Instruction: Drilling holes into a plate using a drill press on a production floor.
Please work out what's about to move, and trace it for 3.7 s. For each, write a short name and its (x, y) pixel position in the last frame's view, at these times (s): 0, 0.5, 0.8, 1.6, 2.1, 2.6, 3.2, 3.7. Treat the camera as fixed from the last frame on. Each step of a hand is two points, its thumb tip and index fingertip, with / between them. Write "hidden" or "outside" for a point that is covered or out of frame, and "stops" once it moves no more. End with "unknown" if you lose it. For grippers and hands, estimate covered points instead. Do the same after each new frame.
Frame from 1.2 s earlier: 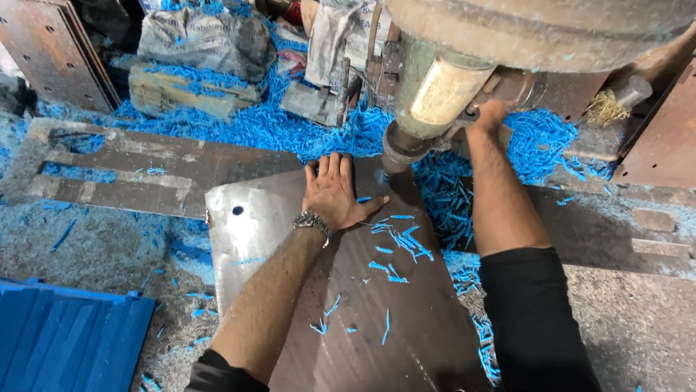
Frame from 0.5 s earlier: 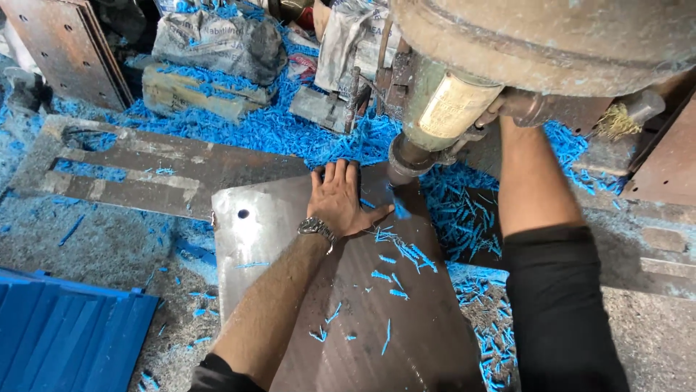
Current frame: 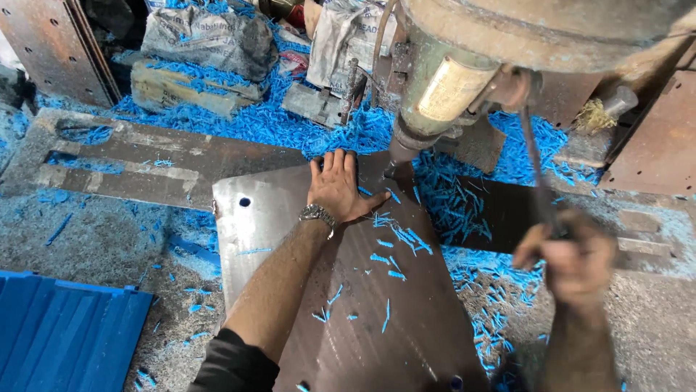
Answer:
brown metal plate with corner holes: (348, 281) (347, 290) (344, 304) (340, 312) (345, 298) (355, 323) (367, 343) (381, 337)
drill press feed handle: (535, 158) (520, 160) stops
left hand: (388, 196)/(347, 157) (383, 198)/(345, 159) (380, 209)/(340, 172) (329, 210)/(309, 198) (234, 211)/(206, 212) (211, 349)/(178, 373) (225, 347)/(214, 347) (223, 324)/(210, 331)
right hand: (541, 246)/(531, 240) (535, 190)/(535, 184) (503, 326)/(499, 322) outside (483, 356)/(485, 332) (491, 324)/(496, 327) (508, 330)/(515, 338) (550, 312)/(549, 314)

